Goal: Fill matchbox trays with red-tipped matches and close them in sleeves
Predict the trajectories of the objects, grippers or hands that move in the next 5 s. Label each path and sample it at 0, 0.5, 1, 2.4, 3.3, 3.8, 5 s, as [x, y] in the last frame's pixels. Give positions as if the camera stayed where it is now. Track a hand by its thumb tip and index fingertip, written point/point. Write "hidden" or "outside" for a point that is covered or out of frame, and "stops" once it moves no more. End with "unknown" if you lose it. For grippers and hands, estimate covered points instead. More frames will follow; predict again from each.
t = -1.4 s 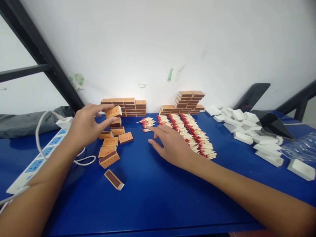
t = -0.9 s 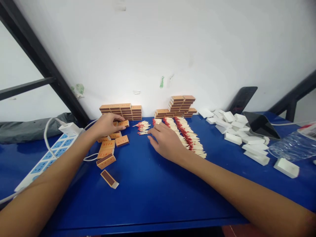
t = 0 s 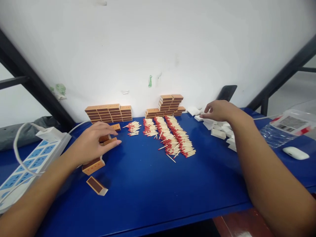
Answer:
white matchbox tray: hidden hidden [146, 140] [134, 154] [132, 150] [132, 150] [133, 153]
white matchbox tray: hidden hidden [141, 143] [131, 144] stops
small bunch of red-tipped matches: hidden hidden hidden hidden hidden [151, 136] [134, 155]
left hand: [121, 142]/[119, 136] [118, 136]/[120, 132] [131, 152]/[131, 141] [132, 160]/[132, 149] [132, 155]/[133, 145] [132, 155]/[133, 146] [131, 158]/[134, 136]
right hand: [202, 116]/[206, 115] [204, 109]/[206, 110] [141, 137]/[145, 142] [164, 126]/[166, 129] [157, 139]/[158, 141] [155, 135]/[156, 137] [139, 153]/[140, 153]

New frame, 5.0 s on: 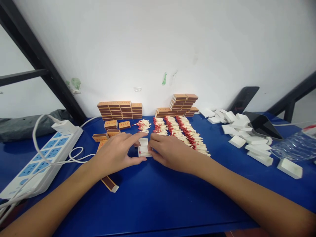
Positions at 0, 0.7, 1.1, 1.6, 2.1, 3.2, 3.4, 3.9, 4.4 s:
small bunch of red-tipped matches: hidden hidden hidden [161, 137] [146, 151] [146, 152] [146, 152] [146, 152] hidden
left hand: [142, 157]/[146, 134] [144, 160]/[145, 141] [144, 159]/[146, 141] [144, 158]/[146, 140] [146, 158]/[148, 132] stops
right hand: [151, 152]/[151, 151] [165, 135]/[165, 136] [164, 135]/[163, 136] [164, 134]/[165, 138] [149, 150]/[150, 152] [165, 135]/[166, 138] [163, 136]/[164, 140] [160, 135]/[162, 138] [150, 145]/[150, 148]

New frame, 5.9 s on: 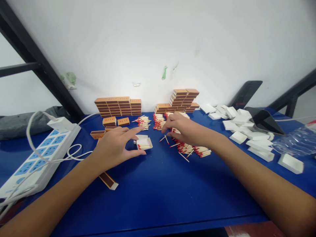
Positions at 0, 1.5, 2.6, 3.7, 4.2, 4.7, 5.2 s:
right hand: [169, 133]/[164, 135] [163, 128]/[164, 130] [165, 132]/[167, 135] [164, 129]/[165, 131] [163, 130]/[166, 132] [162, 132]/[165, 134] [165, 133]/[167, 134]

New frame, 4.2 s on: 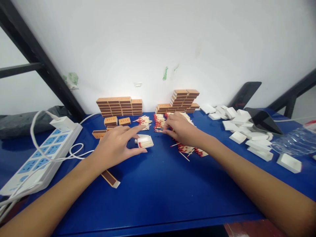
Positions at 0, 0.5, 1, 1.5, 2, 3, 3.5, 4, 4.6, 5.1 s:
right hand: [163, 130]/[166, 132] [163, 132]/[165, 134] [165, 133]/[167, 134] [152, 138]/[153, 141] [163, 131]/[163, 131] [163, 127]/[164, 131] [161, 132]/[161, 133] [152, 138]/[152, 141] [160, 131]/[161, 133] [161, 128]/[162, 132]

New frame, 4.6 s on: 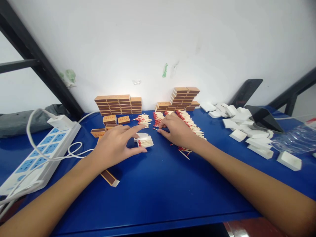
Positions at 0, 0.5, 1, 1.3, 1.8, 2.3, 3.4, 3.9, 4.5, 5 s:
white matchbox tray: [145, 142] [145, 142] [145, 142] [145, 142] [145, 141] [138, 135] [141, 139] stops
left hand: [144, 149]/[145, 126] [144, 149]/[145, 125] [144, 149]/[146, 126] [144, 149]/[145, 126] [144, 149]/[145, 125] [139, 142]/[138, 119] [141, 146]/[140, 122] stops
right hand: [160, 129]/[161, 131] [160, 127]/[162, 130] [157, 129]/[158, 131] [158, 129]/[160, 132] [152, 132]/[154, 135] [147, 127]/[146, 128] [148, 132]/[149, 133] [144, 136]/[144, 139] [145, 129]/[146, 132] [141, 135]/[142, 138]

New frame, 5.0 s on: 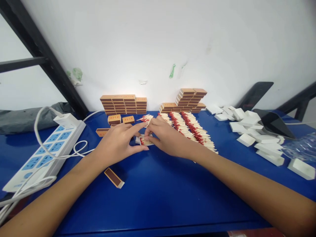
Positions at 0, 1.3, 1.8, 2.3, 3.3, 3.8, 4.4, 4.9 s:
right hand: [147, 135]/[148, 139] [150, 127]/[151, 129] [148, 128]/[149, 131] [149, 126]/[151, 129] [152, 127]/[153, 129] stops

